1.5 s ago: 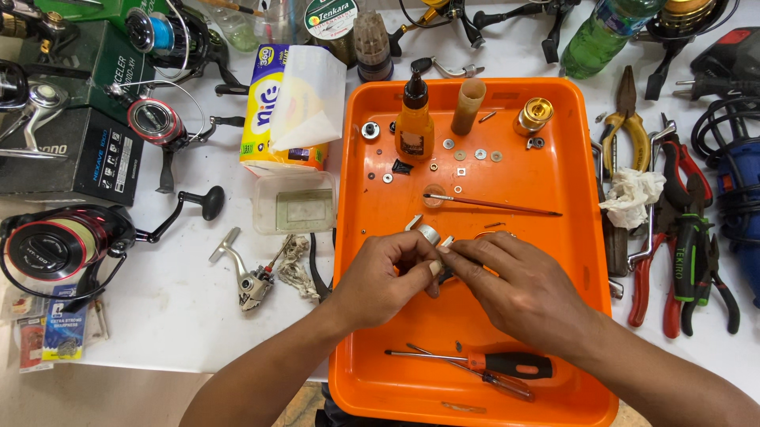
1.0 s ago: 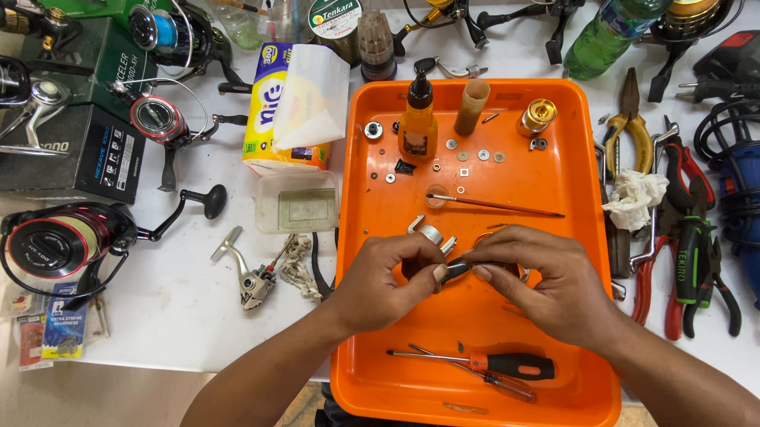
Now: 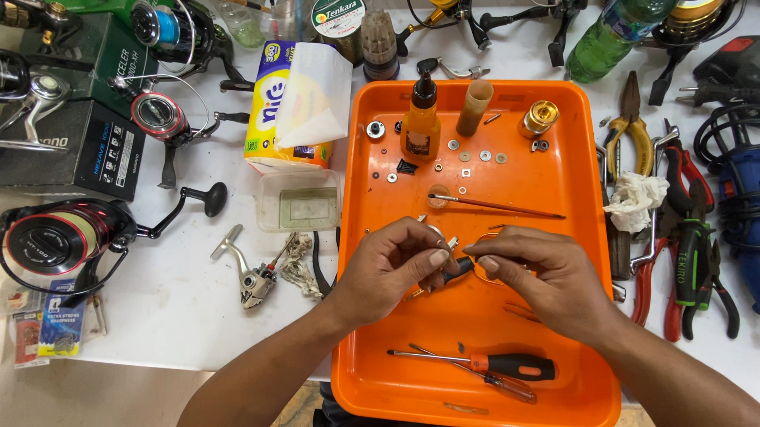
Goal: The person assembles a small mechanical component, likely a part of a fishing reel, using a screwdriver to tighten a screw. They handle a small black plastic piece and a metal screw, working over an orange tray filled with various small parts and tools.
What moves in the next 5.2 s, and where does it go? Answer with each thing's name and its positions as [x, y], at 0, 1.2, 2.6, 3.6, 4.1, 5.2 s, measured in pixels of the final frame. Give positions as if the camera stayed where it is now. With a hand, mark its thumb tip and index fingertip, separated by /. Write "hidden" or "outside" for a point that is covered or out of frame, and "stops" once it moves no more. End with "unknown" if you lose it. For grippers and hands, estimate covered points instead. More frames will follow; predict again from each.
small dark folded piece of sandpaper: hidden [468, 282] [475, 260] [502, 249] [474, 238] [477, 230]
thin metal pin: hidden hidden [461, 269] [479, 253] [462, 244] [468, 240]
left hand: [444, 257]/[447, 251] [461, 293]/[441, 267] [458, 267]/[461, 267] [474, 258]/[468, 254] [461, 233]/[469, 241] [466, 237]/[467, 243]
right hand: [482, 260]/[465, 252] [482, 280]/[467, 279] [481, 269]/[481, 275] [495, 246]/[499, 250] [476, 246]/[476, 257] [473, 234]/[479, 249]

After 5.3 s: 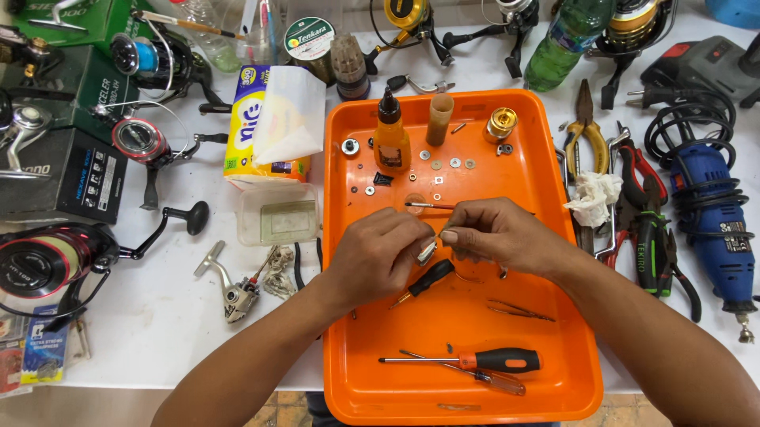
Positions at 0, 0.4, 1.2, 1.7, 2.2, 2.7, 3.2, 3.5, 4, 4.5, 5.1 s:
small dark folded piece of sandpaper: [447, 233] [445, 236] [443, 242] [435, 242] [439, 228] [438, 236] [441, 219] [441, 219] [441, 219] [442, 215] [450, 198]
right hand: [445, 234]/[449, 247] [448, 240]/[444, 254] [447, 245]/[439, 249] [442, 247]/[436, 237] [449, 228]/[441, 238] [443, 233]/[438, 247] [439, 224]/[448, 245] [440, 223]/[448, 245] [438, 225]/[444, 244] [437, 222]/[453, 248] [451, 199]/[443, 227]

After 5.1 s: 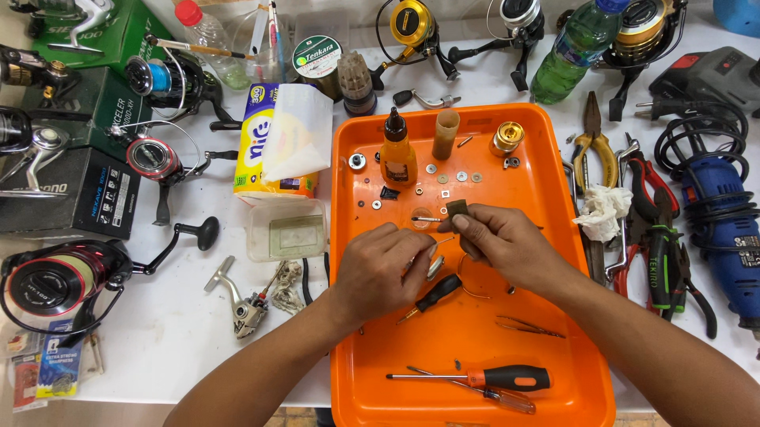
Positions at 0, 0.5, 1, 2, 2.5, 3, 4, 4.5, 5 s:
small dark folded piece of sandpaper: [458, 213] [458, 212] [440, 233] [442, 231] [440, 233] [440, 230] [446, 238] stops
right hand: [459, 215]/[451, 243] [458, 222]/[440, 225] [447, 234]/[435, 230] [444, 232]/[450, 254] [443, 235]/[455, 257] [442, 233]/[453, 259] [440, 240]/[446, 257] [441, 245]/[451, 266] [438, 244]/[446, 267]

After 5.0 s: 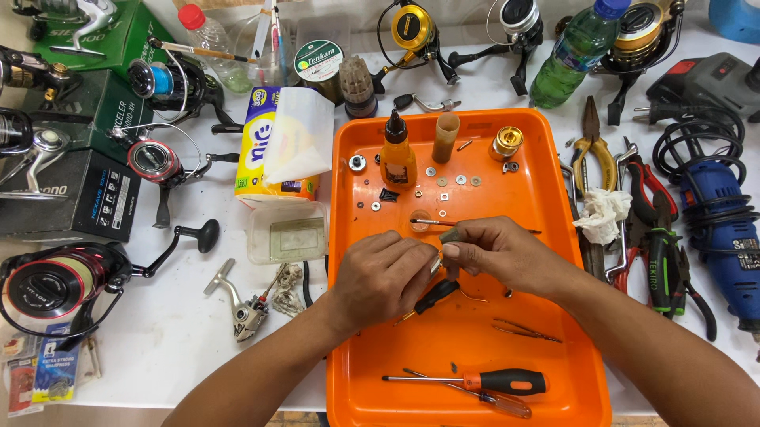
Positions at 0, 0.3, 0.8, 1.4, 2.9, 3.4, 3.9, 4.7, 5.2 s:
small dark folded piece of sandpaper: [450, 238] [456, 229] [445, 240] [454, 238] [442, 260] [459, 238] [446, 254] hidden hidden
thin metal pin: hidden [435, 238] hidden hidden [436, 263] [441, 249] [439, 257] stops
left hand: [431, 258]/[433, 258] [424, 243]/[428, 245] [433, 258]/[433, 256] [434, 255]/[435, 255] [432, 252]/[437, 263] [426, 243]/[435, 253] [434, 248]/[439, 261] [434, 246]/[440, 255] [441, 253]/[443, 260]
right hand: [440, 245]/[448, 269] [450, 237]/[445, 256] [445, 246]/[457, 270] [450, 245]/[455, 270] [446, 261]/[445, 273] [456, 252]/[451, 244] [446, 262]/[445, 263] [449, 249]/[449, 263] [447, 257]/[452, 270]

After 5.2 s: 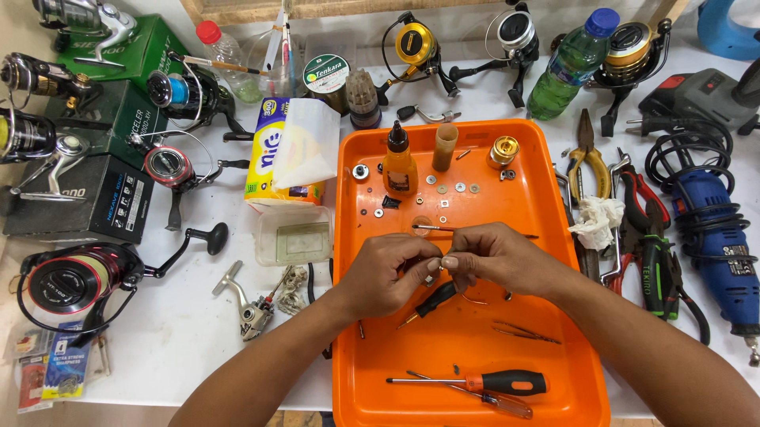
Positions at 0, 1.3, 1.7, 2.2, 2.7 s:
right hand: [446, 261]/[451, 274] [447, 266]/[450, 291] [453, 267]/[448, 284] [446, 257]/[448, 280] [449, 247]/[450, 269]

